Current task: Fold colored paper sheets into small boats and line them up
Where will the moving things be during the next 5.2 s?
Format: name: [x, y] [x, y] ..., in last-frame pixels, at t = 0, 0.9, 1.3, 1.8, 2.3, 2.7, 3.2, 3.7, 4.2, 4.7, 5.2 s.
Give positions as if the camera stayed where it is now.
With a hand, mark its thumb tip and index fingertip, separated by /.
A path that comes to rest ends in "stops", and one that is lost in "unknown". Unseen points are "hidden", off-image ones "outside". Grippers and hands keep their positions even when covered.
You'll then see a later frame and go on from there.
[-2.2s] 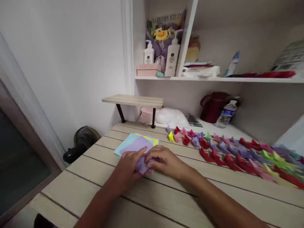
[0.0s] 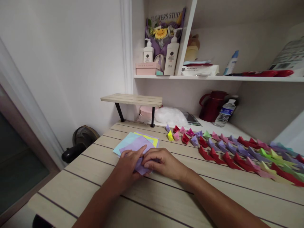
lavender paper sheet: [140, 151] [140, 149] [140, 149] [140, 149] [138, 147] [157, 138] [217, 214] outside outside outside outside
left hand: [147, 173]/[147, 147] [147, 176]/[148, 148] [146, 177]/[148, 149] [144, 176]/[147, 150] [138, 168]/[144, 147] [131, 159]/[136, 141] [129, 151]/[133, 139] [186, 202]/[207, 191] outside outside/[216, 204] outside
right hand: [144, 167]/[143, 170] [142, 167]/[145, 175] [142, 174]/[144, 177] [142, 170]/[144, 175] [146, 156]/[145, 162] [172, 130]/[169, 133] outside outside unknown

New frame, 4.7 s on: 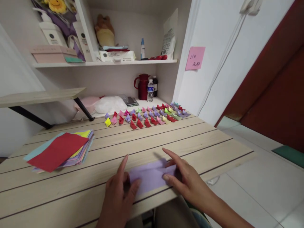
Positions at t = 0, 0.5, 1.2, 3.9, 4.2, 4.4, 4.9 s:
lavender paper sheet: [150, 177] [153, 176] [153, 188] [176, 187] [164, 202] [159, 197] [153, 189]
left hand: [134, 179]/[126, 159] [143, 190]/[149, 171] [153, 212]/[153, 195] unknown
right hand: [166, 175]/[164, 150] [165, 176]/[156, 153] [170, 209]/[158, 187] [167, 168]/[164, 167] [147, 186]/[145, 189] [137, 178]/[128, 175] [169, 213]/[154, 185]

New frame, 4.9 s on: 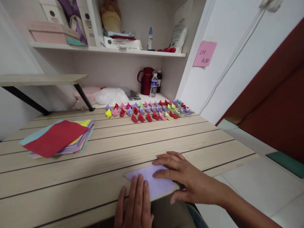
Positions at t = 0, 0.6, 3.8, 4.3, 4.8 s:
left hand: [150, 203]/[146, 183] [145, 208]/[147, 190] unknown
right hand: [168, 206]/[154, 178] [167, 194]/[156, 182] unknown

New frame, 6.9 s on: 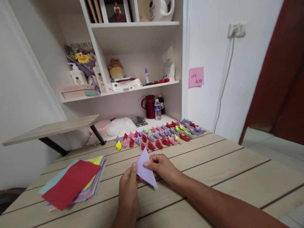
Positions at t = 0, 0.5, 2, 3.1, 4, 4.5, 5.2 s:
lavender paper sheet: [146, 168] [145, 165] [150, 166] [174, 207] outside outside outside
left hand: [139, 163]/[142, 170] [138, 162]/[136, 172] [144, 162]/[140, 174] [153, 208]/[152, 188] [151, 221]/[162, 201] outside outside
right hand: [143, 163]/[152, 169] [151, 152]/[148, 163] [150, 169]/[147, 158] [178, 204]/[176, 199] outside/[176, 226] outside outside

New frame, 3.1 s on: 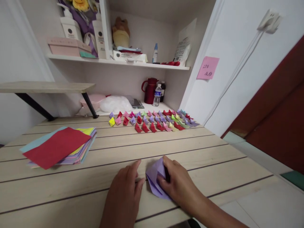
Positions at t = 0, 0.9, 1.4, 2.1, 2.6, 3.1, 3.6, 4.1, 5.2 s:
lavender paper sheet: [158, 179] [160, 202] [164, 211] [162, 214] [161, 203] [159, 202] [158, 203] [161, 217] [173, 214]
left hand: [139, 178]/[141, 162] [136, 187]/[149, 173] outside/[156, 200] outside/[157, 218] [150, 223]/[160, 204] [150, 224]/[159, 203] [148, 224]/[153, 202] outside/[151, 208] unknown
right hand: [161, 177]/[161, 174] [173, 213]/[158, 194] [177, 215]/[167, 199] [163, 204]/[169, 200] [169, 197]/[164, 178] outside/[161, 198] [161, 218]/[155, 185] [173, 214]/[160, 192] [162, 201]/[162, 202]

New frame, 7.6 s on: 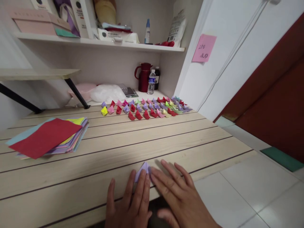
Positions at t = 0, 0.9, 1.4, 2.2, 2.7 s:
lavender paper sheet: [145, 174] [144, 204] [143, 170] [141, 182] [142, 185]
left hand: [138, 200]/[151, 179] [138, 213]/[140, 202] [124, 186]/[126, 165] [134, 174]/[138, 178] [137, 176]/[140, 182]
right hand: [159, 202]/[153, 174] [158, 207]/[146, 200] [143, 172]/[146, 179] [148, 158]/[140, 163] [145, 172]/[136, 167]

